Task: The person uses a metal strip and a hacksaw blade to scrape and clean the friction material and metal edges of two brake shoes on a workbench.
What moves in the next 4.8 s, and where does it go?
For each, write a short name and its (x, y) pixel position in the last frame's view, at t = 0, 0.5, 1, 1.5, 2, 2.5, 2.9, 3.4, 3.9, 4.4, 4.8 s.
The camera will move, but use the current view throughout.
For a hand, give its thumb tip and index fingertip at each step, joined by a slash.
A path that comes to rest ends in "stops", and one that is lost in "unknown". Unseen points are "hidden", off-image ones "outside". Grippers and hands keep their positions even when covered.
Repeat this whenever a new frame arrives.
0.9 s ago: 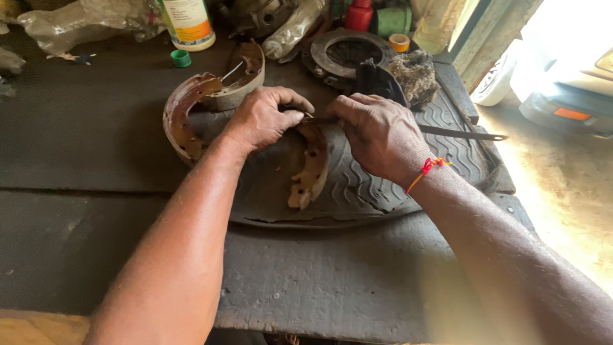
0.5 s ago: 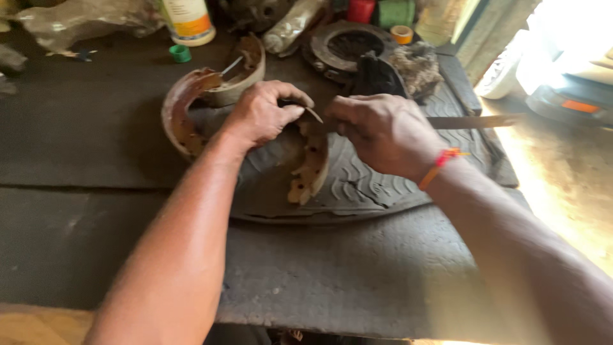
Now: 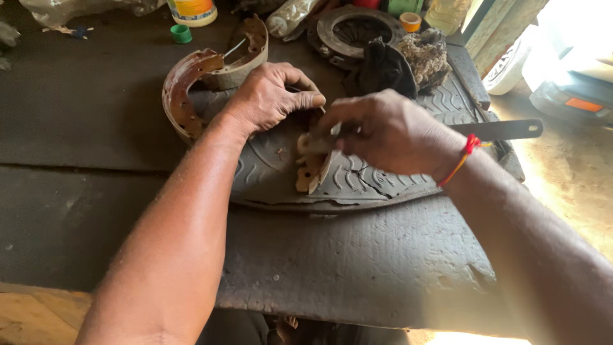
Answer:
wide hacksaw blade: (421, 135) (413, 135) (419, 137) (422, 129) (420, 128) (424, 131) (416, 137) (447, 123) (413, 118) (411, 109) (423, 103)
left hand: (322, 102)/(316, 95) (323, 105)/(312, 100) (324, 104)/(314, 98) (323, 106)/(313, 100) (325, 104)/(314, 100) (321, 102)/(313, 99) (322, 100)/(312, 97) (322, 93)/(328, 90) (302, 105)/(309, 98) (309, 106)/(312, 95) (309, 105)/(315, 97)
right hand: (330, 146)/(318, 135) (336, 146)/(318, 135) (337, 148)/(326, 137) (333, 130)/(327, 122) (333, 130)/(321, 115) (340, 140)/(316, 126) (339, 148)/(318, 135) (372, 115)/(359, 97) (351, 106)/(335, 85) (344, 99)/(329, 82) (347, 109)/(332, 98)

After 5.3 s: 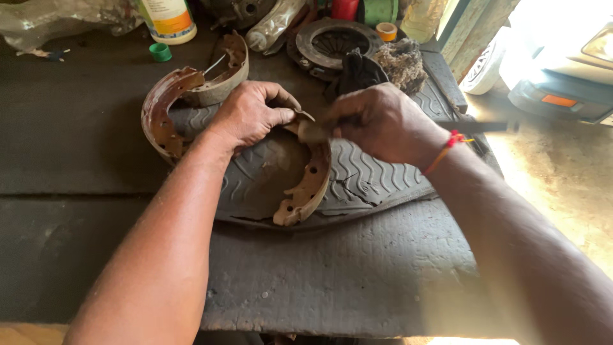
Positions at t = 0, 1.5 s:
rusty curved brake shoe: (313, 146) (326, 153)
left hand: (293, 116)/(295, 108) (314, 131)/(319, 119)
right hand: (334, 134)/(324, 122) (345, 120)/(330, 106)

